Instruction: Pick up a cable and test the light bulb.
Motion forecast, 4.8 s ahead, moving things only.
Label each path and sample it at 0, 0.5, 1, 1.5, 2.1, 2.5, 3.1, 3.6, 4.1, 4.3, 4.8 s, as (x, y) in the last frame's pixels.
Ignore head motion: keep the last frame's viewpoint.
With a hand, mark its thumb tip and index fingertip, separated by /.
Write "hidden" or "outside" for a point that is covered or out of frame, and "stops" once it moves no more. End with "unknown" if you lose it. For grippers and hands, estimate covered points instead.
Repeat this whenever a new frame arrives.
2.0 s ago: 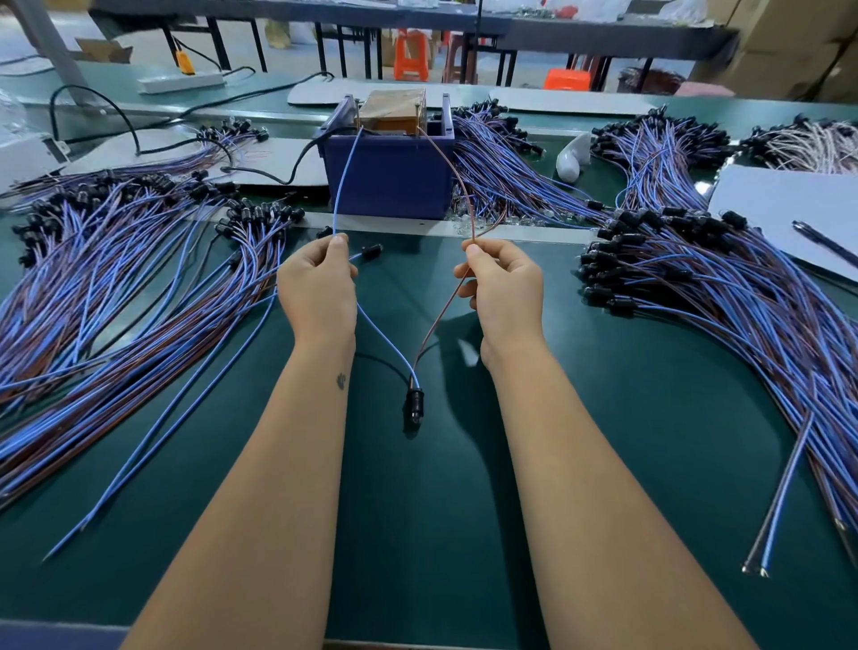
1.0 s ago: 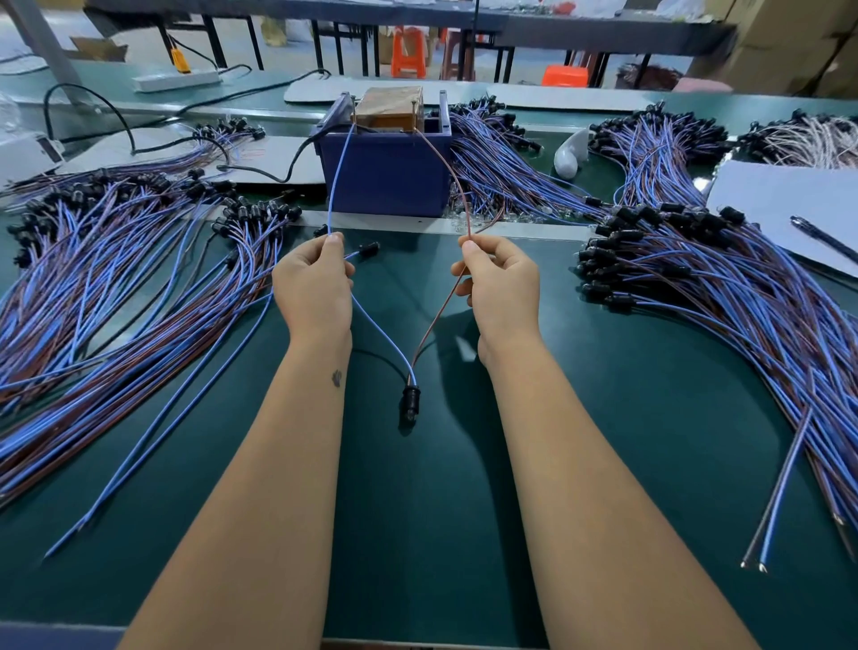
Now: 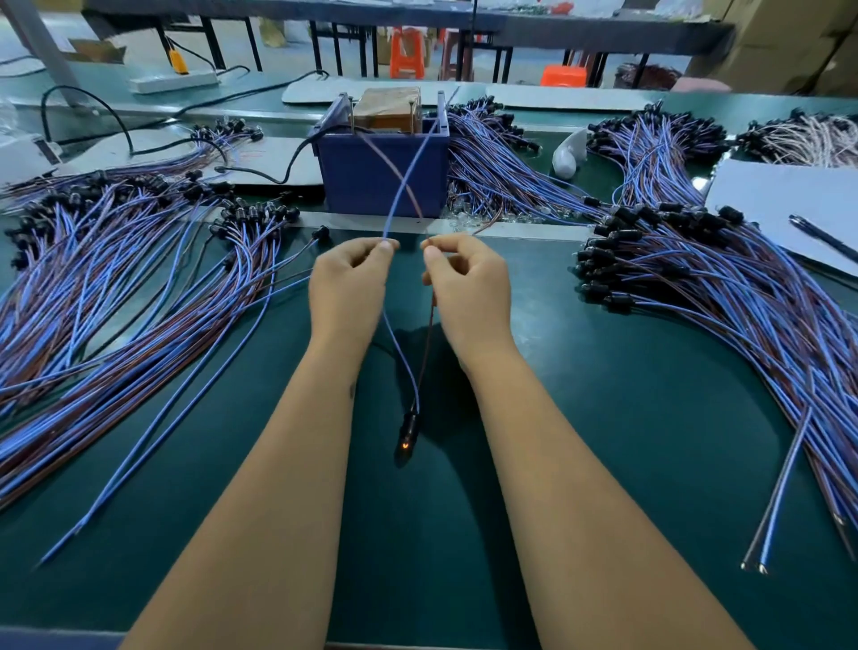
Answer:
blue and brown cable with black bulb socket: (409, 426) (405, 423) (459, 241) (479, 246) (527, 276) (528, 276) (528, 276) (528, 276) (554, 272) stops
blue and brown cable with black bulb socket: (294, 283) (294, 283) (294, 283) (294, 283) (294, 283) (294, 283) (394, 273) (432, 258) (439, 271) (453, 290) (434, 402)
left hand: (384, 241)/(402, 245) (370, 234)/(384, 239) (416, 259)/(434, 268) (437, 327)/(494, 317) (450, 316)/(484, 315) (353, 296)/(348, 256) (328, 285)/(331, 258) (377, 259)/(389, 247) (377, 268)/(398, 255) (382, 253)/(410, 251) (435, 260)/(446, 319)
right hand: (428, 250)/(421, 249) (396, 269)/(396, 279) (485, 241)/(477, 224) (505, 279)/(498, 262) (603, 289)/(609, 269) (440, 290)/(439, 286) (446, 287)/(440, 292) (473, 283)/(468, 283) (579, 277)/(575, 276) (468, 241)/(446, 248) (435, 257)/(423, 258)

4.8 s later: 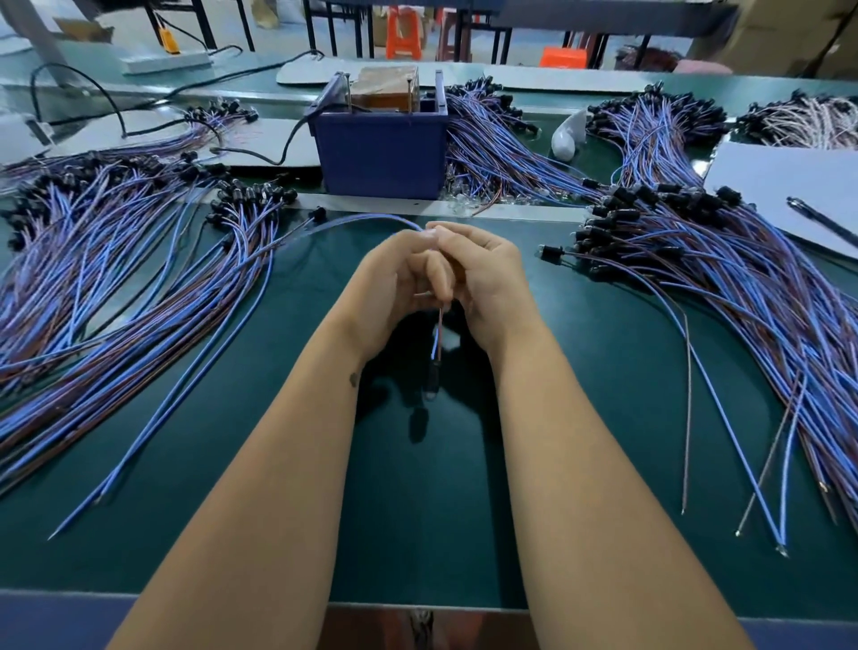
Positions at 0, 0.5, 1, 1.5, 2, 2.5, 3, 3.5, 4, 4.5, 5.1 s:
blue and brown cable with black bulb socket: (433, 377) (441, 394) (443, 402) (451, 394) (420, 393) stops
left hand: (434, 238)/(445, 296) (397, 236)/(412, 227) (406, 239)/(407, 224) (374, 221)/(379, 220) (344, 215)/(346, 211) (358, 220)/(360, 215) (362, 221)/(367, 217) (357, 220)/(361, 216) (353, 220)/(358, 216) (354, 219)/(358, 215) (343, 225)/(349, 219)
right hand: (433, 236)/(421, 238) (403, 272)/(396, 255) (405, 255)/(398, 265) (442, 243)/(438, 244) (437, 248)/(425, 257) (440, 251)/(418, 239) (433, 251)/(411, 240) (435, 249)/(410, 236) stops

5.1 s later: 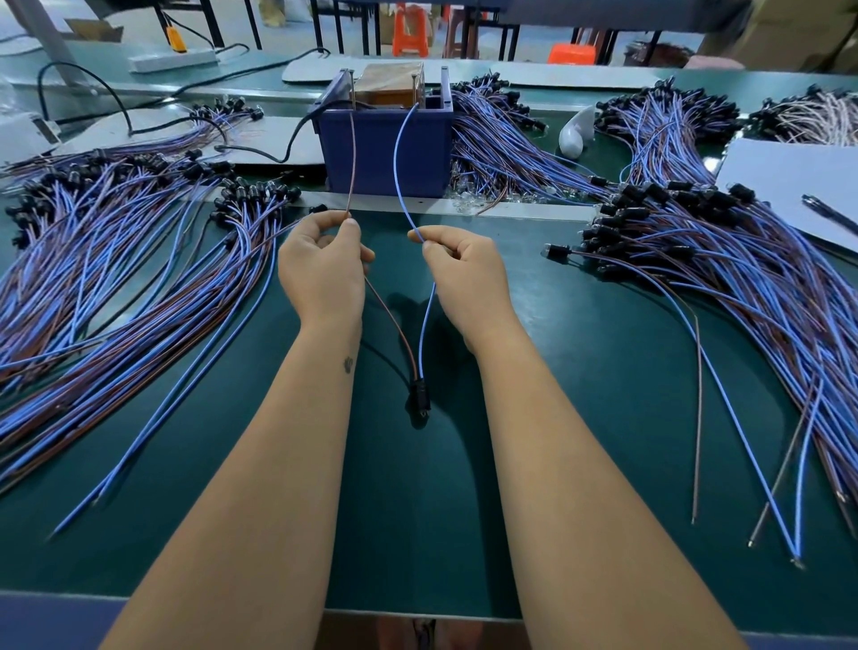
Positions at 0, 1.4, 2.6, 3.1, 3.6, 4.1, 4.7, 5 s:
blue and brown cable with black bulb socket: (421, 394) (413, 396) (386, 451) (372, 463) (363, 455) (390, 409) (439, 418) (439, 416)
left hand: (346, 223)/(352, 217) (356, 219)/(363, 214) (390, 219)/(388, 193) (436, 249)/(437, 230) (380, 240)/(396, 218) (354, 214)/(367, 208) (358, 208)/(376, 197) (353, 206)/(371, 191)
right hand: (434, 247)/(410, 232) (430, 247)/(409, 235) (412, 247)/(410, 263) (440, 239)/(430, 236) (474, 232)/(459, 240) (479, 182)/(468, 182) (458, 189)/(436, 189) (442, 176)/(418, 180)

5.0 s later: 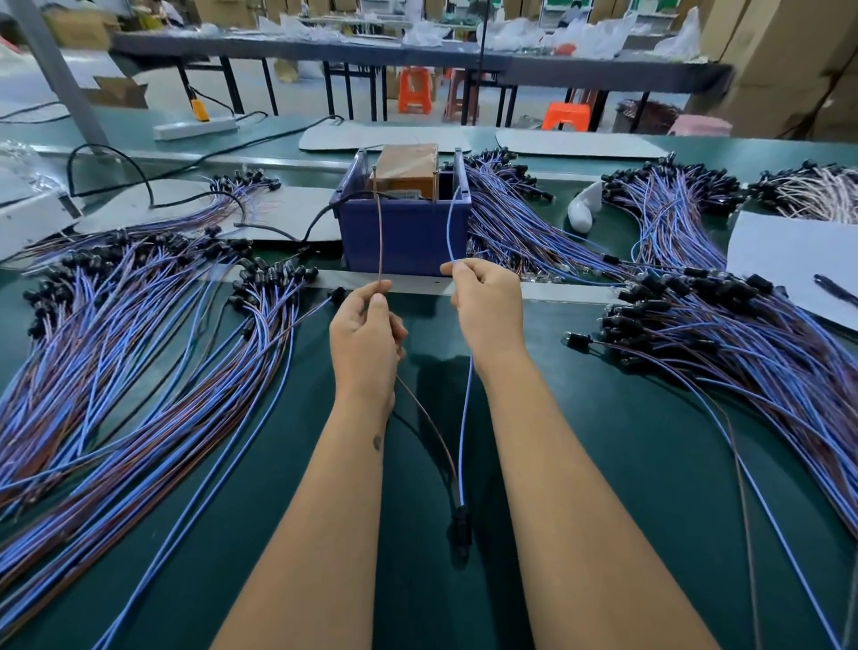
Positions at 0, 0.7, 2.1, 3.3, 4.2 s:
blue and brown cable with black bulb socket: (461, 525) (467, 517) (461, 520) (448, 516) (441, 510)
right hand: (463, 269)/(438, 273) (447, 262)/(426, 269) (446, 275)/(424, 282) stops

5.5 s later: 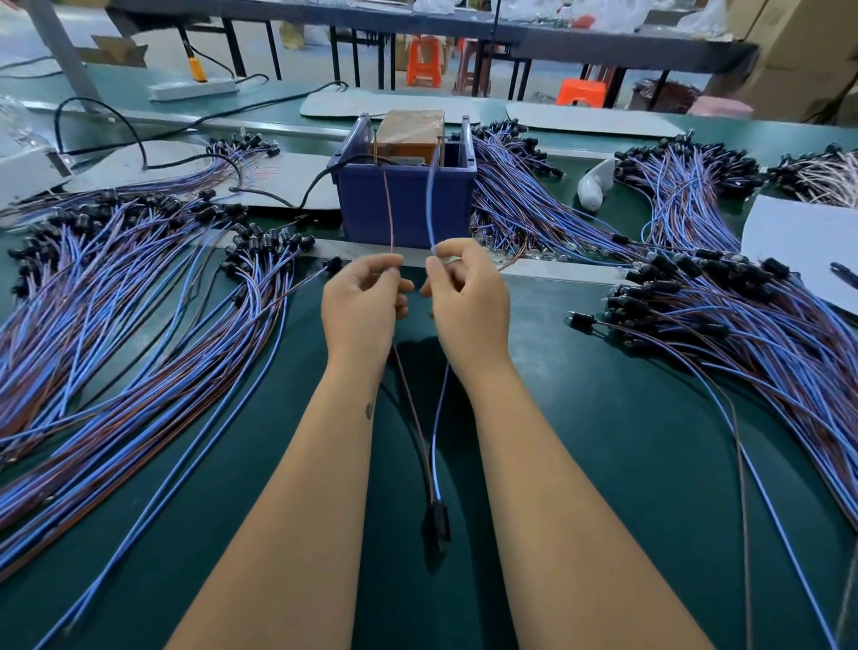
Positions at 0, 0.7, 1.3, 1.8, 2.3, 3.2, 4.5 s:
blue and brown cable with black bulb socket: (438, 521) (407, 575) (443, 534) (464, 524) (452, 519) (399, 508) (381, 502)
left hand: (388, 274)/(399, 257) (401, 263)/(410, 282) (359, 266)/(388, 267) (354, 269)/(378, 260) (351, 247)/(371, 237) (358, 235)/(376, 226) (366, 232)/(385, 225)
right hand: (431, 259)/(430, 256) (413, 264)/(398, 274) (452, 255)/(433, 256) (453, 253)/(432, 255) (445, 252)/(427, 256) stops

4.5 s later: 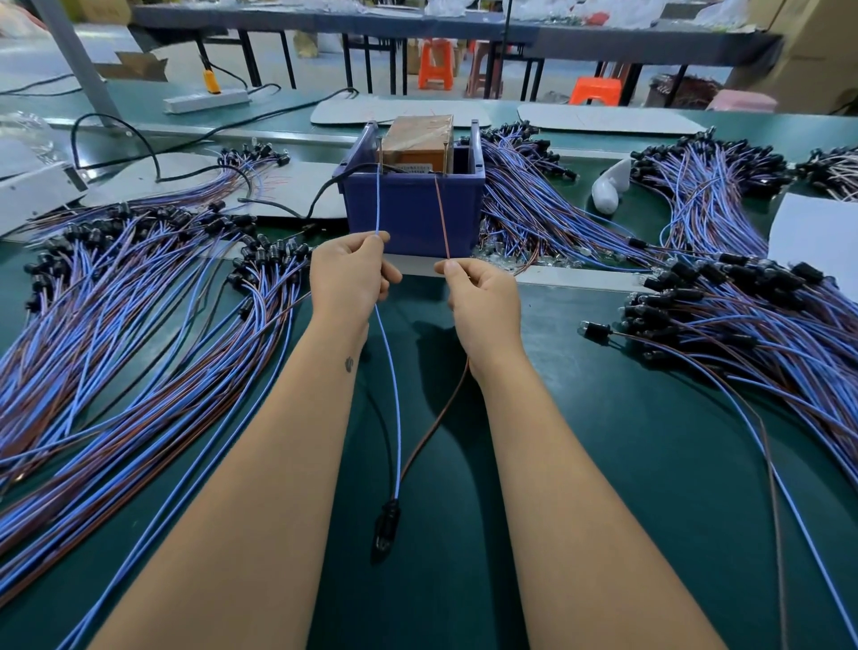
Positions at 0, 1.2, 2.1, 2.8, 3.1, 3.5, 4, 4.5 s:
blue and brown cable with black bulb socket: (387, 521) (381, 521) (374, 516) (484, 517) (482, 518) (482, 516) (483, 513) (489, 504)
left hand: (371, 243)/(391, 235) (388, 235)/(380, 199) (379, 238)/(394, 225) (420, 284)/(432, 286) (426, 293)/(437, 296) (416, 292)/(429, 292) (410, 289)/(424, 287) (404, 286)/(417, 290)
right hand: (451, 263)/(433, 265) (450, 262)/(432, 266) (452, 263)/(433, 269) (493, 242)/(482, 246) (490, 244)/(489, 248) (487, 247)/(485, 257) (482, 250)/(478, 260) (527, 274)/(526, 266)

